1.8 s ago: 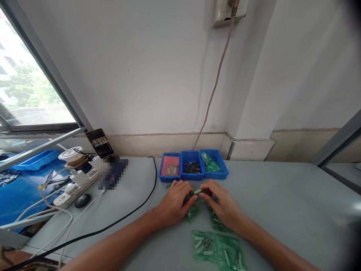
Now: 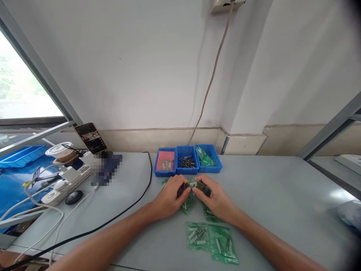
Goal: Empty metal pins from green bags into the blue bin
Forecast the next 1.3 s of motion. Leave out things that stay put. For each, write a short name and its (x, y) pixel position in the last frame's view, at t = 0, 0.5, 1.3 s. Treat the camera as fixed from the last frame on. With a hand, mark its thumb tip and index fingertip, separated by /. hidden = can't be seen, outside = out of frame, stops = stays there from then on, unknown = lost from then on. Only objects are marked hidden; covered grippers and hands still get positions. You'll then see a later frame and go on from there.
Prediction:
right hand: (195, 187)/(194, 188) (194, 186)/(195, 188) (196, 183)/(194, 177)

